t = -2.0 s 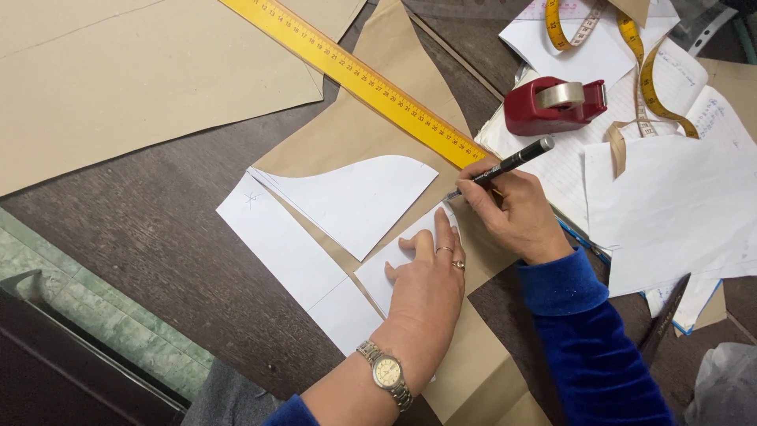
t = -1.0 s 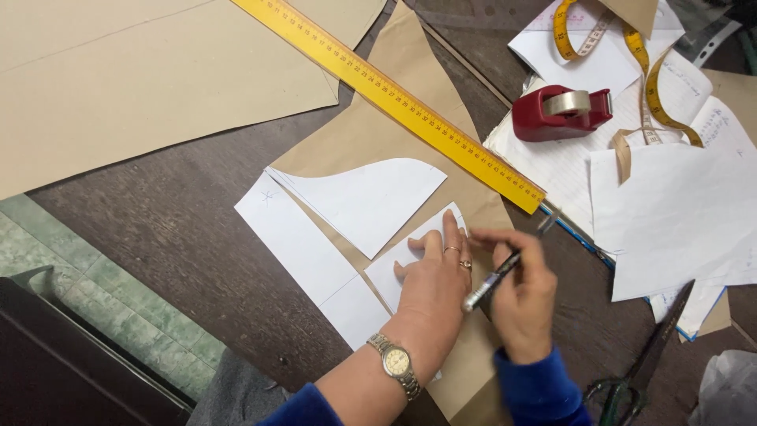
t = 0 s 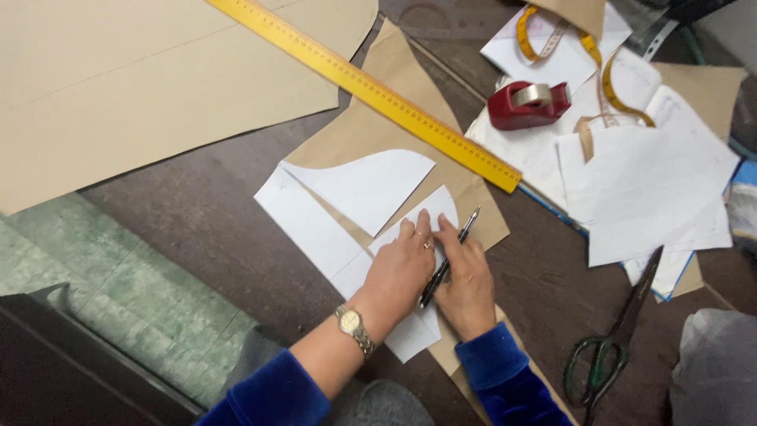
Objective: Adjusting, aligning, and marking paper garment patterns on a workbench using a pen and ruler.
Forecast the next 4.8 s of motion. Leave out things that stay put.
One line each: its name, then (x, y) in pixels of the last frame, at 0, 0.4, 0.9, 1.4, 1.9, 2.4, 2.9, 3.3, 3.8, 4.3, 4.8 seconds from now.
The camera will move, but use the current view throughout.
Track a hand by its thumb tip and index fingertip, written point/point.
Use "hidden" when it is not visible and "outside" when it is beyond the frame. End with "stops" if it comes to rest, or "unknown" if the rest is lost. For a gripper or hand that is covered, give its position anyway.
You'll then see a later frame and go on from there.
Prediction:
left hand: (410, 260)/(423, 232) (304, 221)/(278, 190) (265, 198)/(243, 192) (265, 192)/(256, 196) (362, 317)/(377, 295) (404, 355)/(419, 327) (412, 361)/(433, 332) (398, 337)/(421, 320) (371, 304)/(380, 279) (395, 341)/(417, 327) (405, 344)/(431, 329)
right hand: (422, 268)/(436, 235) (406, 274)/(430, 239) stops

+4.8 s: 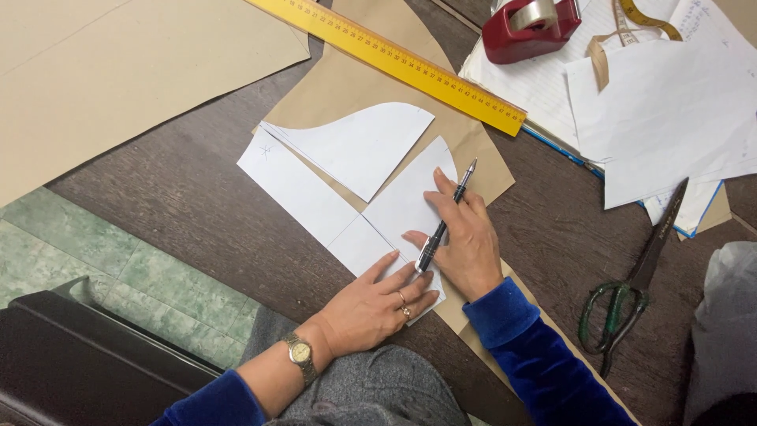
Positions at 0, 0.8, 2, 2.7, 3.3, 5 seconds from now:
black pen: (445, 219) (460, 336) (457, 328) (451, 336) (442, 334) (410, 331)
left hand: (411, 309)/(436, 291) (407, 313)/(426, 294) (352, 266)/(365, 238) (352, 269)/(364, 238) (321, 268)/(358, 242) (313, 256)/(354, 234)
right hand: (409, 234)/(427, 198) (439, 321)/(434, 310) (440, 314)/(434, 310) (441, 318)/(430, 313) (440, 332)/(427, 303) (409, 313)/(403, 305)

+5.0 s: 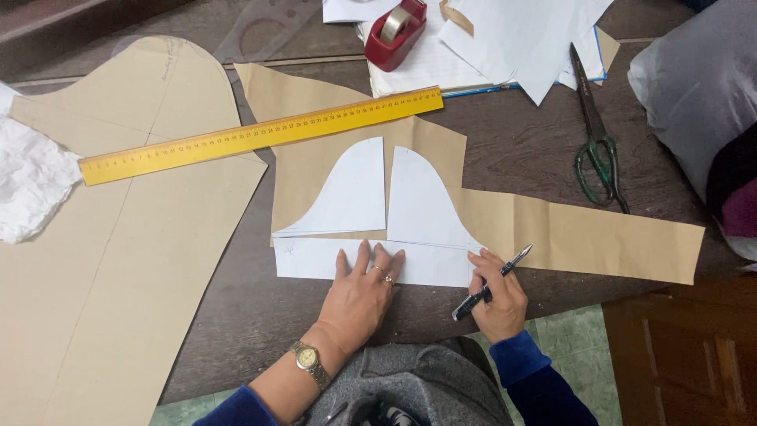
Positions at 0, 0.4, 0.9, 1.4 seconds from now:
black pen: (491, 284) (489, 303) hidden hidden
right hand: (479, 273)/(472, 271) (442, 281)/(440, 279) unknown

